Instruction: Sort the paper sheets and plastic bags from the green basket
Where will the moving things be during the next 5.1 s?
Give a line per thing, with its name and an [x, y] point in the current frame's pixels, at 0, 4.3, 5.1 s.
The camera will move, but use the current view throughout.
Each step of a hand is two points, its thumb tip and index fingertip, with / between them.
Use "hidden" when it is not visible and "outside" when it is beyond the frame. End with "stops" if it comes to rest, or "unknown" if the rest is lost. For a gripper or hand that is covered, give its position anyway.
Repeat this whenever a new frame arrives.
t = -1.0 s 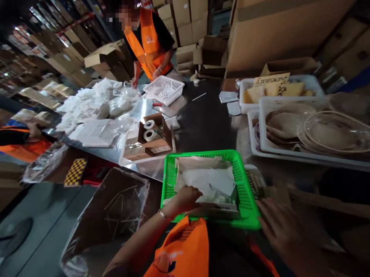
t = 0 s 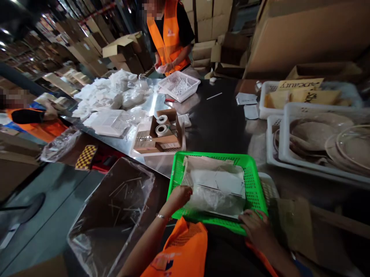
crumpled clear plastic bags with cardboard piece: [214, 200] [183, 179] [185, 171]
left hand: [187, 196]/[191, 196] [185, 167]/[183, 165] [177, 160]/[177, 153]
right hand: [249, 220]/[239, 222] [228, 170]/[225, 172] [206, 161]/[210, 167]

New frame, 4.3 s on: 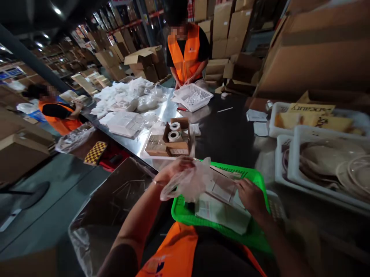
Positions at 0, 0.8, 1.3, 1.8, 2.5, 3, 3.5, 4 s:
crumpled clear plastic bags with cardboard piece: [198, 183] [200, 177] [162, 179] [137, 186] [147, 181] [157, 180] [163, 178] [168, 180]
printed white paper sheets: [223, 211] [223, 211] [223, 211] [219, 204] [226, 209] [226, 205] [226, 200] [223, 201]
left hand: [196, 174]/[194, 172] [187, 167]/[188, 160] [146, 180]/[142, 189] [123, 198]/[118, 211] [132, 188]/[126, 199] [143, 182]/[138, 192] [150, 181]/[146, 188] [154, 181]/[150, 188]
right hand: [236, 183]/[233, 185] [216, 171]/[218, 178] [215, 191]/[212, 187] [222, 208]/[219, 210] [252, 240]/[237, 240] unknown

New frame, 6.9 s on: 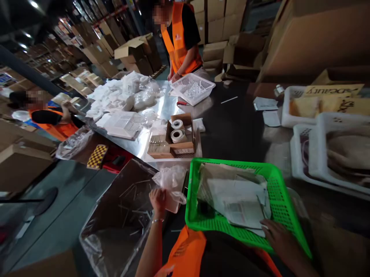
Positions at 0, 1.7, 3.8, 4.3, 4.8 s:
crumpled clear plastic bags with cardboard piece: [171, 183] [181, 170] stops
printed white paper sheets: [243, 209] hidden [249, 198] stops
left hand: [163, 189]/[163, 196] [185, 187]/[182, 180] [191, 195]/[206, 196] [187, 196]/[205, 197] [187, 195]/[205, 197]

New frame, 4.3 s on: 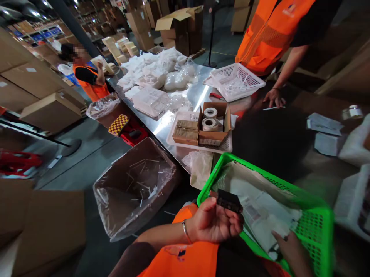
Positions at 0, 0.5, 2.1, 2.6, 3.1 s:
printed white paper sheets: [263, 217] [262, 218] hidden [224, 207] [235, 211]
left hand: [216, 199]/[234, 207] [217, 198]/[234, 206] [239, 217]/[235, 208] [222, 204]/[214, 210] [228, 209]/[224, 213]

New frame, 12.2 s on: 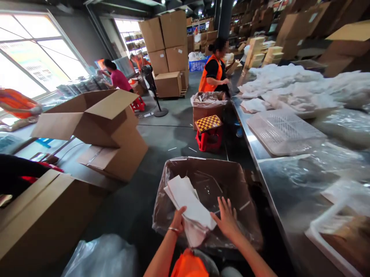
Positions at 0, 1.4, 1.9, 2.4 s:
thick stack of long white paper bags: [190, 206] [191, 208] [199, 209] [212, 210]

